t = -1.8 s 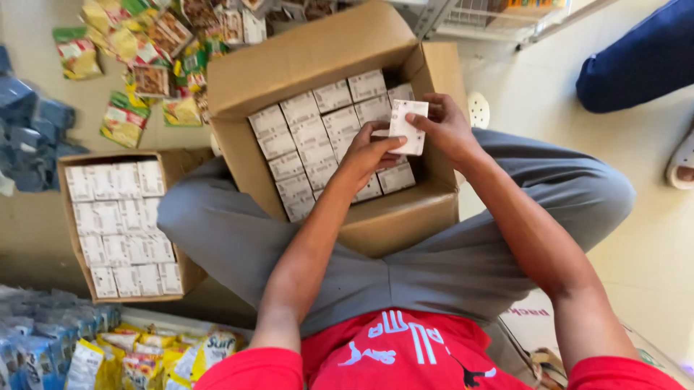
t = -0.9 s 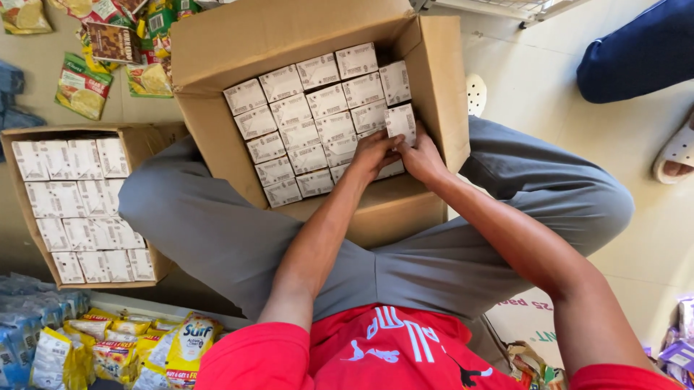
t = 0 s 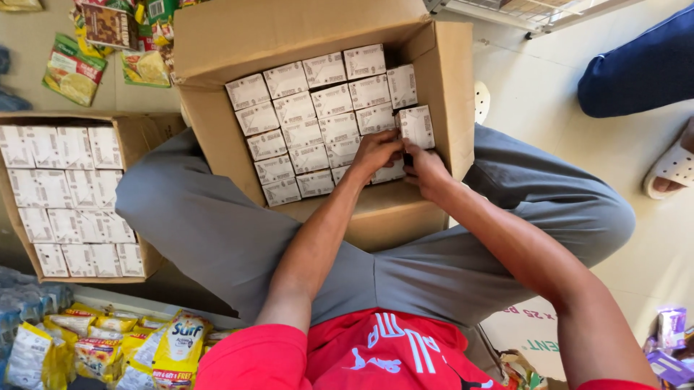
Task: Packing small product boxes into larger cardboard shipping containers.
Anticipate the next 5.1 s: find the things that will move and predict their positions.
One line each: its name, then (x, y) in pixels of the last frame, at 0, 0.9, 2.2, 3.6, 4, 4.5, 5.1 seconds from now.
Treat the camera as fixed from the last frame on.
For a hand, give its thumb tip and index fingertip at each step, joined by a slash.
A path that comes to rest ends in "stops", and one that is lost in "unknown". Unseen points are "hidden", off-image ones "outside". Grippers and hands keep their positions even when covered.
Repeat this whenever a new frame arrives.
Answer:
left hand: (406, 141)/(403, 132) (404, 158)/(405, 129) (375, 146)/(391, 121) (399, 126)/(405, 96) (401, 130)/(410, 104) (401, 132)/(405, 104) (401, 132)/(404, 106)
right hand: (406, 143)/(406, 148) (409, 142)/(407, 143) (412, 141)/(405, 121) (412, 139)/(409, 106) (413, 144)/(409, 111) (413, 134)/(412, 104) (414, 150)/(414, 104)

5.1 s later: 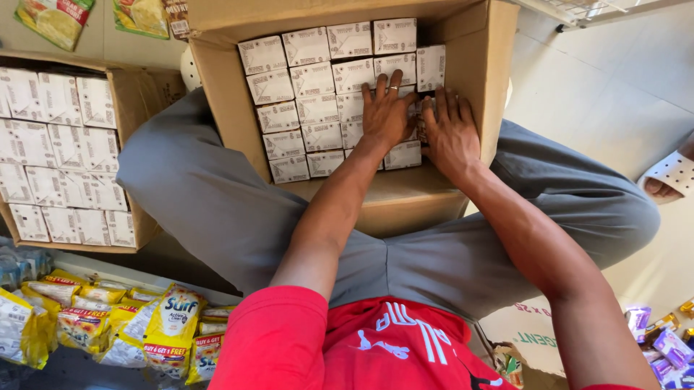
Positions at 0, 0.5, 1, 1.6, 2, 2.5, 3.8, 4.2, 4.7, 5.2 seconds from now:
left hand: (411, 124)/(416, 96) (409, 115)/(416, 95) (411, 116)/(416, 94) (412, 124)/(414, 93) (410, 118)/(413, 93) (404, 121)/(413, 98) (420, 118)/(436, 103) (417, 128)/(428, 108) (415, 131)/(424, 116) (425, 130)/(431, 86)
right hand: (424, 144)/(429, 96) (428, 126)/(427, 95) (426, 128)/(425, 95) (421, 125)/(422, 92) (422, 119)/(422, 97) (440, 114)/(440, 109) (428, 130)/(419, 127) (426, 126)/(419, 123) (424, 128)/(416, 128) (428, 127)/(418, 131)

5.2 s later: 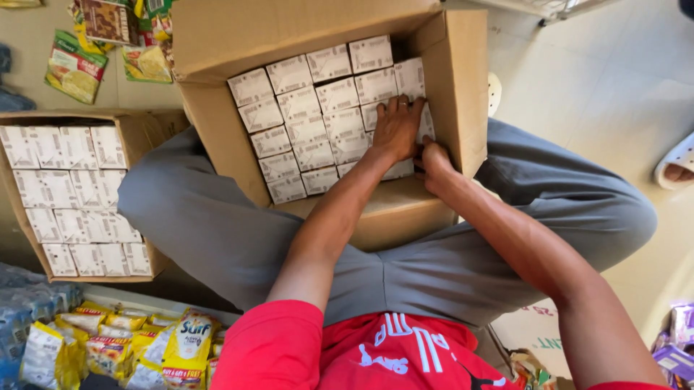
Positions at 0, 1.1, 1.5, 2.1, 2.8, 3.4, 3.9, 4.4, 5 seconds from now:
large open cardboard carton: (330, 113) (330, 113) (330, 113) (330, 113) (330, 113) (330, 113) (351, 148) (372, 139) (362, 144)
small white and brown product box: (422, 120) (416, 119) (416, 122) (414, 115) (414, 114) (425, 136) stops
left hand: (418, 142)/(420, 99) (406, 138)/(407, 124) (401, 140)/(408, 122) (399, 137)/(405, 124) (403, 136)/(405, 125) (335, 38)/(332, 35) (326, 52)/(309, 52) (283, 58)/(266, 51) (284, 8)/outside
right hand: (424, 138)/(416, 142) (414, 139)/(409, 140) (412, 141)/(409, 141) (412, 126)/(397, 126) (413, 128)/(398, 129) (439, 84)/(426, 84) (337, 67)/(343, 45) (321, 64)/(316, 58) (300, 68)/(305, 59)

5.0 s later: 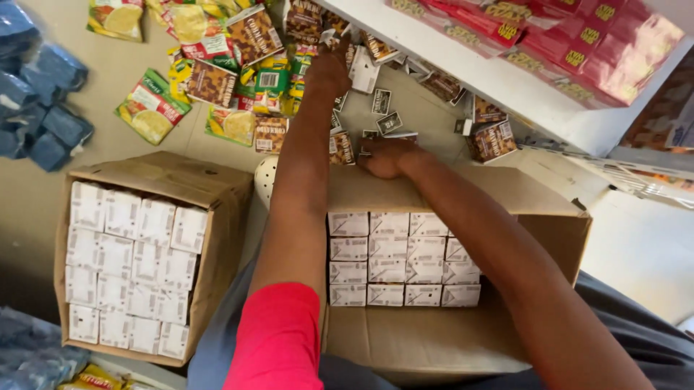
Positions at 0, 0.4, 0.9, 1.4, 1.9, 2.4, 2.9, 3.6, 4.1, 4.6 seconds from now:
small white and brown product box: (340, 52) (346, 89) (397, 161) outside outside (483, 349) (491, 359) (468, 319) (489, 332) (493, 338)
left hand: (346, 82)/(343, 34) (344, 98)/(341, 50) (369, 150)/(372, 74) (438, 381)/(482, 328) (476, 352)/(490, 302) (453, 285)/(442, 256) (461, 306)/(439, 264) (454, 298)/(435, 265) (474, 301)/(450, 265) (473, 311)/(463, 277)
right hand: (356, 160)/(359, 144) (353, 148)/(366, 109) (393, 140)/(412, 83) (549, 371)/(501, 303) (509, 323)/(496, 287) (473, 315)/(469, 308) (439, 366)/(464, 325) (428, 369)/(449, 353) (528, 326)/(539, 298) (509, 325)/(535, 295)

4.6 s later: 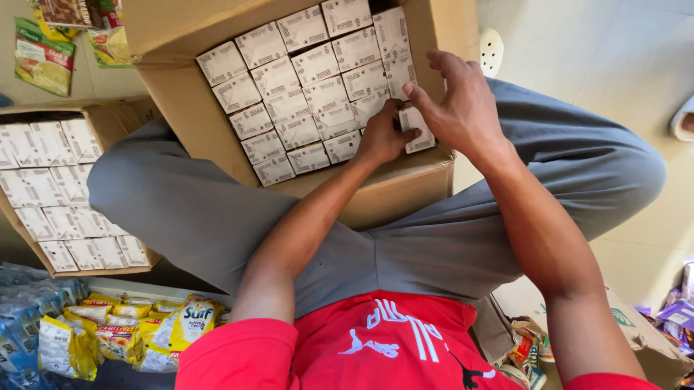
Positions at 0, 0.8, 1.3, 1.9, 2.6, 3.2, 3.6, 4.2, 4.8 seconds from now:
large open cardboard carton: (308, 89) (308, 89) (308, 89) (334, 118) (336, 125) (338, 140) (342, 137) (336, 114) (336, 114)
small white and brown product box: (416, 128) (426, 130) (439, 155) stops
small white and brown product box: hidden hidden hidden (230, 45) (230, 45) (230, 45) (230, 45) (260, 47) (237, 21)
left hand: (419, 132)/(403, 103) (430, 138)/(399, 128) (404, 101)/(384, 92) (329, 16)/(308, 28) (338, 12)/(340, 22) (342, 52)/(335, 61) (279, 59)/(272, 69) (255, 48)/(240, 41) (242, 42)/(236, 18)
right hand: (410, 90)/(434, 54) (413, 85)/(436, 52) (433, 43)/(453, 31) (378, 82)/(406, 22) (324, 22)/(339, 15) (339, 51)/(353, 59) (315, 43)/(327, 49) (285, 38)/(279, 18) (257, 20)/(257, 6)

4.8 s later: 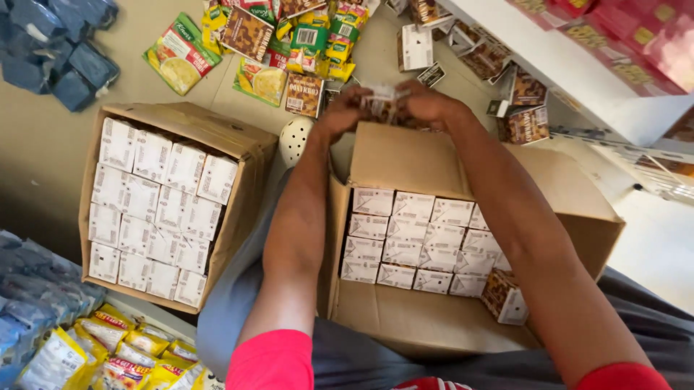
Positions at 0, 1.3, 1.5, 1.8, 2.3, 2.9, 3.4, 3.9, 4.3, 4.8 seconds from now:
large open cardboard carton: (447, 251) (447, 251) (447, 251) (447, 251) (447, 251) (447, 251) (447, 251) (472, 259) (446, 251) (445, 256)
small white and brown product box: (378, 105) (547, 262) (538, 262) (524, 256) (528, 263) (526, 264) (529, 266) (517, 275) stops
left hand: (370, 120)/(370, 95) (546, 259)/(562, 233) (543, 266)/(546, 230) (521, 250)/(504, 223) (526, 256)/(512, 224) (527, 259)/(512, 227) (534, 268)/(515, 228) (522, 186)/(507, 151) (496, 183)/(479, 174) (501, 191)/(472, 172)
right hand: (395, 111)/(394, 94) (550, 272)/(549, 268) (550, 273)/(544, 267) (540, 271)/(528, 262) (561, 265)/(529, 255) (562, 259)/(538, 251) (557, 259)/(534, 249) (543, 283)/(543, 263) (559, 264)/(568, 241) (528, 162)/(542, 149)

